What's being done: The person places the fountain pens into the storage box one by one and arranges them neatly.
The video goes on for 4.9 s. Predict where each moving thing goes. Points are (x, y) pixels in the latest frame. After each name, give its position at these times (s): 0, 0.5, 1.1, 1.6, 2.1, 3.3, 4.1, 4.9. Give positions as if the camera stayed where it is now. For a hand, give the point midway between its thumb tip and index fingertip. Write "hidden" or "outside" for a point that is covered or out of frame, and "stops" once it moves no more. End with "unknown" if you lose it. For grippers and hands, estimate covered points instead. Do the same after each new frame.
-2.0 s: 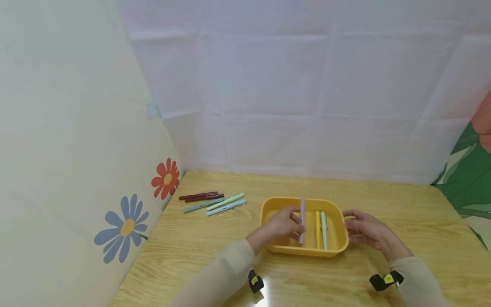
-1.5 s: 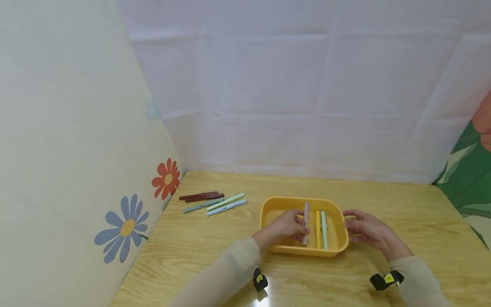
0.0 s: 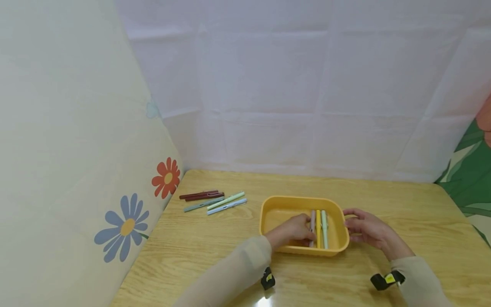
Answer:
light blue fountain pen: (227, 206) (227, 206) (227, 206) (227, 206) (227, 206) (227, 206) (228, 211) (230, 216)
left hand: (297, 229) (297, 228) (290, 224) (280, 213) (266, 204) (227, 203) (217, 205) (218, 212)

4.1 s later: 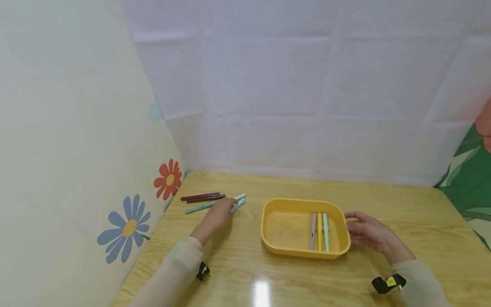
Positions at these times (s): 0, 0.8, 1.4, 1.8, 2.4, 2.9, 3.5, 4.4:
light blue fountain pen: (229, 213) (231, 218) (239, 215) (243, 214) (251, 213) (260, 213) (270, 213) (281, 216)
left hand: (219, 207) (219, 213) (226, 209) (229, 211) (237, 211) (245, 211) (254, 210) (266, 213)

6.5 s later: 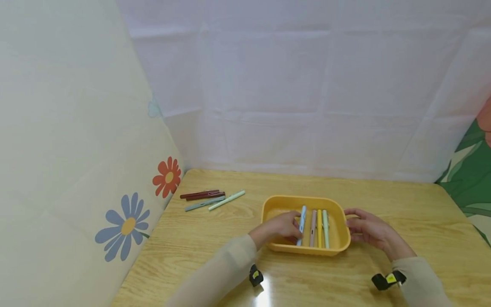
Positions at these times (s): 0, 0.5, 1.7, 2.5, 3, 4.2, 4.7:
left hand: (285, 226) (288, 226) (289, 227) (288, 226) (286, 223) (261, 199) (241, 192)

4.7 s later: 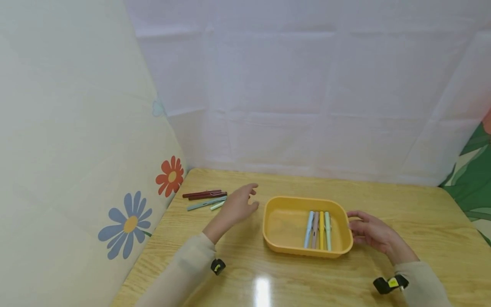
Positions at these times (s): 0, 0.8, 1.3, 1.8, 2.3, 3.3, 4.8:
pale green fountain pen: (229, 200) (229, 200) (229, 200) (232, 204) (233, 208) (234, 210) (260, 203)
left hand: (243, 192) (228, 196) (227, 197) (225, 199) (220, 205) (224, 204) (245, 196)

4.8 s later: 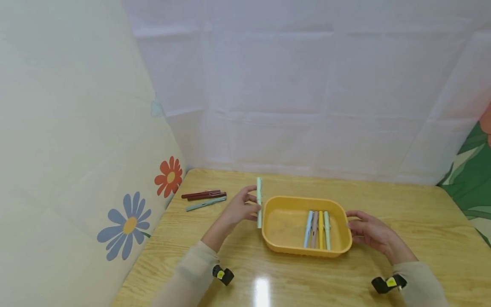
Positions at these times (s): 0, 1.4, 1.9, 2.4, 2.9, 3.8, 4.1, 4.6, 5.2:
pale green fountain pen: (259, 203) (276, 209) (285, 212) (290, 218) (293, 221) (297, 225) (297, 227) (300, 228) (302, 228)
left hand: (244, 196) (260, 204) (268, 207) (274, 212) (277, 216) (281, 223) (280, 224) stops

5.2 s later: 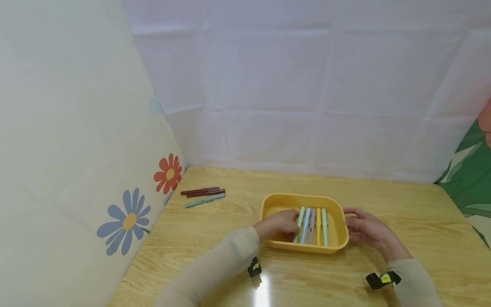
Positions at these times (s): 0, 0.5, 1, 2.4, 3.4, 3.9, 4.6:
left hand: (281, 223) (280, 222) (279, 219) (243, 193) (216, 194) (203, 196) (193, 200)

